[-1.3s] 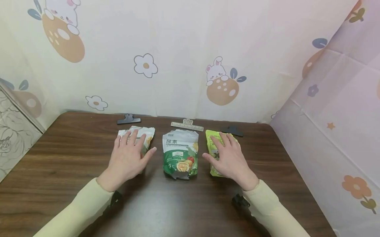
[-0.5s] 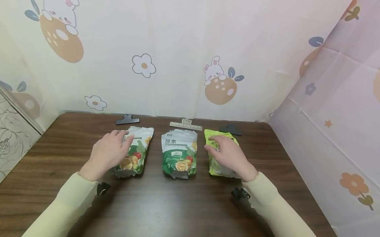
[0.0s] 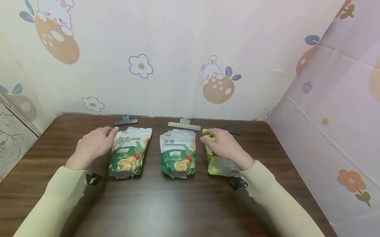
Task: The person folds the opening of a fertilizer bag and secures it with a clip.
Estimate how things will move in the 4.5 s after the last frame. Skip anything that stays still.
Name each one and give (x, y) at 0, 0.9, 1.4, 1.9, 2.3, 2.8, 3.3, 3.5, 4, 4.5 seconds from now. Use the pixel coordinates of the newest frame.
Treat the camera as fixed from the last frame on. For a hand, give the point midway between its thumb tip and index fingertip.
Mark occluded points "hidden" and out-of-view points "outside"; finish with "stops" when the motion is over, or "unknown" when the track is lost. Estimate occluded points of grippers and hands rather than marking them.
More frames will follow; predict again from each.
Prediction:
left hand: (119, 129) (117, 132) (120, 138) (120, 140) (120, 140) (120, 140) (119, 140) (119, 140) (118, 138) (117, 136)
right hand: (208, 137) (189, 128) (183, 125) (171, 124) (160, 126) (152, 132) (150, 133) (150, 132) (151, 128) (152, 126)

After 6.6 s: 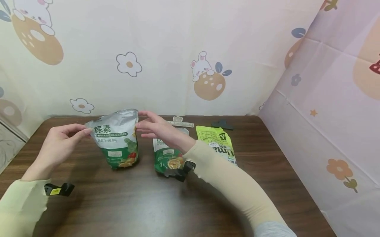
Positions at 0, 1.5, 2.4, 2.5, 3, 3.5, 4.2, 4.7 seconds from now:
green and white fertilizer bag: (118, 140) (119, 140) (118, 141) (118, 141) (121, 142) (121, 143) (120, 149) (122, 146)
left hand: (94, 131) (100, 132) (96, 127) (96, 127) (106, 130) (109, 132) stops
right hand: (141, 119) (117, 120) (118, 121) (116, 122) (114, 125) (119, 124) (110, 132) (115, 130)

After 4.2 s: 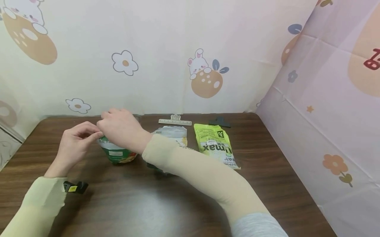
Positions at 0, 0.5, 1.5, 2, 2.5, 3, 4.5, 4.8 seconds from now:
left hand: (106, 134) (105, 134) (101, 135) (99, 136) (95, 132) (108, 121) (120, 121) (119, 122)
right hand: (107, 132) (112, 129) (120, 124) (120, 126) (121, 124) (122, 125) stops

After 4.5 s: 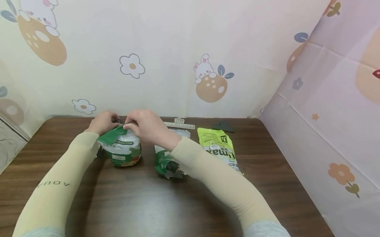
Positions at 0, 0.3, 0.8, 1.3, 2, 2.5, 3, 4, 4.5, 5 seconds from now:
black bag clip: (119, 123) (118, 123) (113, 127) (111, 127) (101, 123) (110, 127) (112, 130) stops
left hand: (124, 123) (124, 124) (119, 125) (116, 122) (101, 113) (108, 120) (111, 123) (118, 126) (115, 125) (110, 137)
right hand: (129, 129) (129, 128) (129, 128) (130, 125) (133, 126) (133, 126) (134, 124) (134, 126) (133, 126) (137, 126)

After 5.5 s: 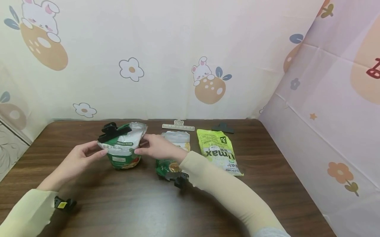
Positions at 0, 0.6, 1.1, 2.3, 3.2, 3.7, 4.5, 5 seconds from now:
green and white fertilizer bag: (123, 147) (122, 148) (122, 149) (125, 149) (124, 154) (123, 157) stops
black bag clip: (114, 132) (114, 133) (114, 130) (121, 125) (123, 133) (124, 137) (120, 136) (120, 136)
left hand: (112, 149) (112, 152) (111, 152) (113, 147) (115, 150) (116, 152) (109, 145) (126, 138)
right hand: (139, 149) (141, 150) (141, 152) (141, 145) (136, 157) (138, 159) (151, 150) (190, 139)

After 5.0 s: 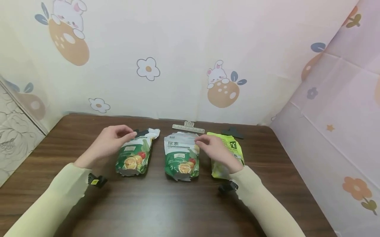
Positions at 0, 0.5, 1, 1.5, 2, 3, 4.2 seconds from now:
green and white fertilizer bag: (182, 157) (182, 157) (182, 156) (182, 157) (183, 157) (183, 155) (186, 146)
left hand: (139, 136) (164, 138) (171, 142) (172, 142) (172, 139) (171, 135) (172, 131)
right hand: (201, 141) (208, 143) (205, 145) (205, 144) (207, 144) (209, 138) (215, 133)

